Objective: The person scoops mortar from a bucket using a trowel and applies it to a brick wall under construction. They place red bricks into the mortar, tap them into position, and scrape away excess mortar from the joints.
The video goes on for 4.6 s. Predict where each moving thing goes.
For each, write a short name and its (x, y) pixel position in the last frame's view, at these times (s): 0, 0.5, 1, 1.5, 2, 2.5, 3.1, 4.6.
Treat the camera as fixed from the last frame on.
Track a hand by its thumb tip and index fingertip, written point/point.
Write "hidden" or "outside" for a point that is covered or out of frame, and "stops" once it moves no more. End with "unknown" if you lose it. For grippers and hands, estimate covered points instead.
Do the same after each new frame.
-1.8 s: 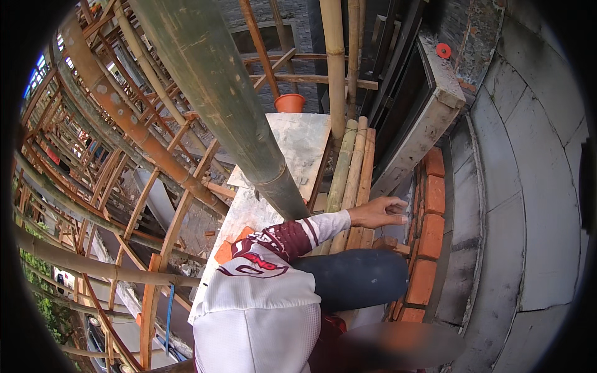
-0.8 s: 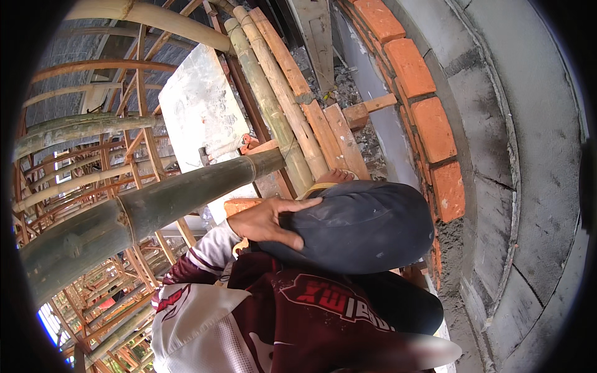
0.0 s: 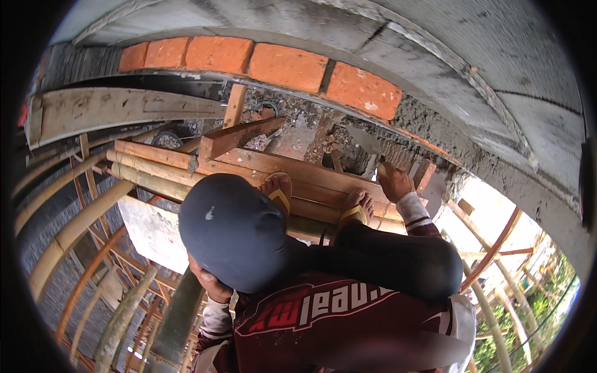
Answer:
wooden-handled trowel: (374, 153) (424, 168) (389, 167) (395, 179) (353, 140) (343, 122) (317, 126) (219, 99)
left hand: (198, 276)/(194, 240) (178, 263)/(185, 238) (176, 263)/(180, 231) (179, 255)/(189, 225) (197, 275)/(191, 241) (196, 298)/(181, 256) (215, 307)/(196, 242) (223, 296)/(201, 241)
right hand: (379, 177)/(385, 165) (422, 172)/(426, 171) (390, 186)/(398, 180) (395, 196)/(401, 191) (361, 158)/(363, 147) (345, 135)/(350, 120) (335, 141)/(330, 128) (226, 98)/(228, 97)

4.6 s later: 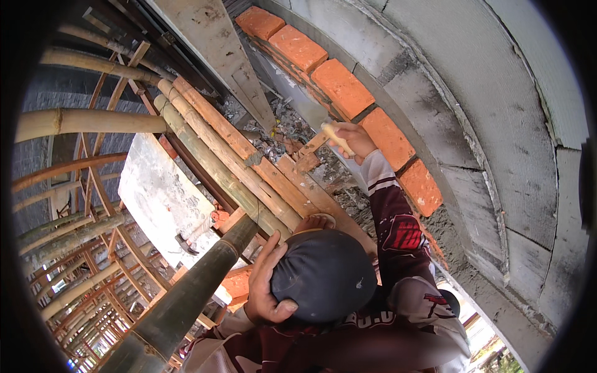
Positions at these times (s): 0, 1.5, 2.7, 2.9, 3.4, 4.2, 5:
wooden-handled trowel: (326, 126) (482, 298) (478, 331) (479, 328) (476, 320) (495, 252) (294, 194)
left hand: (295, 305)/(278, 244) (408, 242)/(431, 214) outside outside outside outside (237, 299)/(243, 315)
right hand: (336, 131)/(331, 130) (445, 313)/(442, 297) (456, 322)/(456, 315) (455, 321)/(455, 314) (456, 323)/(457, 315) (472, 287)/(484, 268) (323, 205)/(318, 190)

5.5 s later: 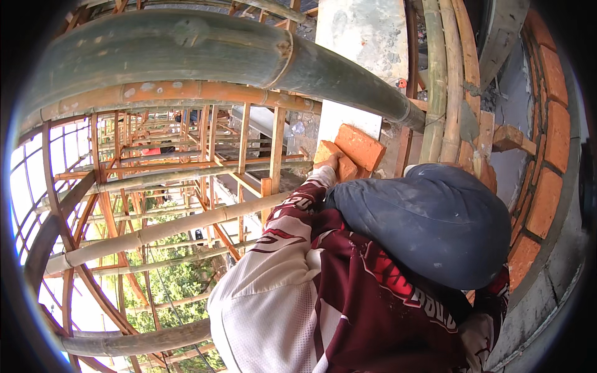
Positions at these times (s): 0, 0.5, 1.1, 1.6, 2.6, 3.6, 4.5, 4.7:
wooden-handled trowel: (472, 135) (471, 131) (486, 181) stops
red brick: (334, 160) (352, 145) (477, 149) (491, 287) (481, 304) stops
left hand: (338, 151)/(328, 165) (345, 169)/(336, 134) (460, 166)/(488, 134) (481, 277)/(509, 288) (461, 295)/(479, 309) (478, 284)/(494, 302) (522, 254)/(556, 233) (521, 224)/(551, 192)
right hand: (476, 172)/(485, 160) (485, 185)/(494, 176) (468, 229)/(475, 219) (486, 292)/(488, 270) (477, 304)/(479, 298) (481, 314)/(468, 332) (483, 306)/(475, 327) (484, 304)/(477, 323)

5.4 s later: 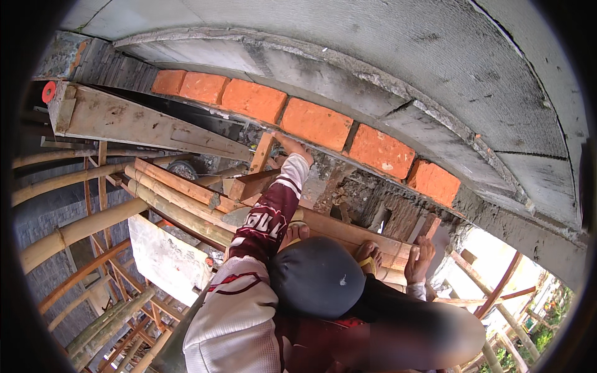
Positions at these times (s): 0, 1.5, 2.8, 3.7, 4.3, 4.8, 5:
left hand: (272, 134)/(289, 139) (294, 126)/(286, 134) (300, 140)/(296, 147) (294, 125)/(289, 133) (291, 122)/(286, 131) (293, 137)/(291, 141) (292, 189)/(295, 185)
right hand: (414, 248)/(420, 238) (426, 232)/(430, 222) (292, 110)/(304, 105) (335, 164)/(350, 152) (337, 145)/(334, 148) (327, 153)/(328, 157) (332, 150)/(334, 150)

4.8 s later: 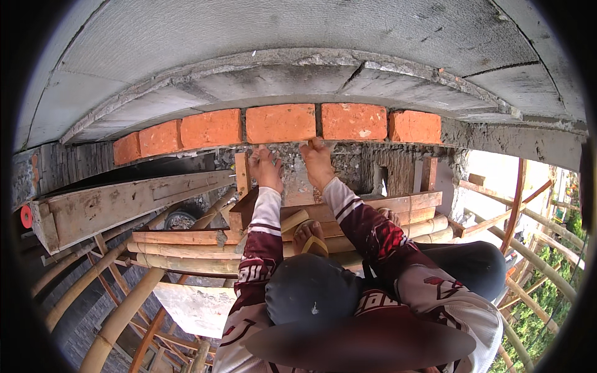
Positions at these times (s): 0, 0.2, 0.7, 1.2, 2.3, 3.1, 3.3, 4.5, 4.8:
red brick: hidden hidden (291, 326) (308, 314) (297, 305) (299, 234) (362, 193) (468, 138) (464, 136)
left hand: (264, 146)/(263, 151) (285, 195)/(286, 190) (297, 269)/(299, 267) (334, 308)/(301, 309) (305, 288)/(282, 285) (304, 246)/(274, 212) (348, 210)/(336, 170) (330, 190)/(326, 164) (330, 190)/(327, 165)
right hand: (302, 146)/(305, 149) (305, 142)/(308, 140) (334, 200)/(338, 192) (369, 198)/(356, 190) (382, 191)/(374, 184) (362, 228)/(359, 219) (360, 234)/(358, 208) (455, 139)/(448, 137) (450, 136)/(446, 136)

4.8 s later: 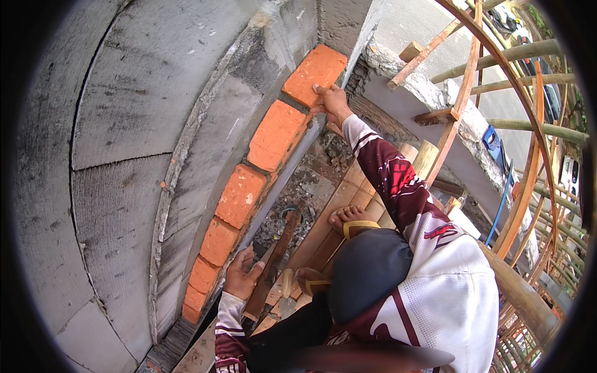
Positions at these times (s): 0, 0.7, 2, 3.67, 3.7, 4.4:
left hand: (261, 265)/(250, 248) (263, 259)/(253, 243) (271, 254)/(262, 240) (250, 251)/(239, 235) (247, 250)/(235, 234) (239, 348)/(221, 336)
right hand: (316, 85)/(317, 86) (316, 87)/(320, 87) (290, 142)/(303, 109) (339, 212)/(331, 207) (347, 217)/(339, 216) (344, 206)/(343, 212)

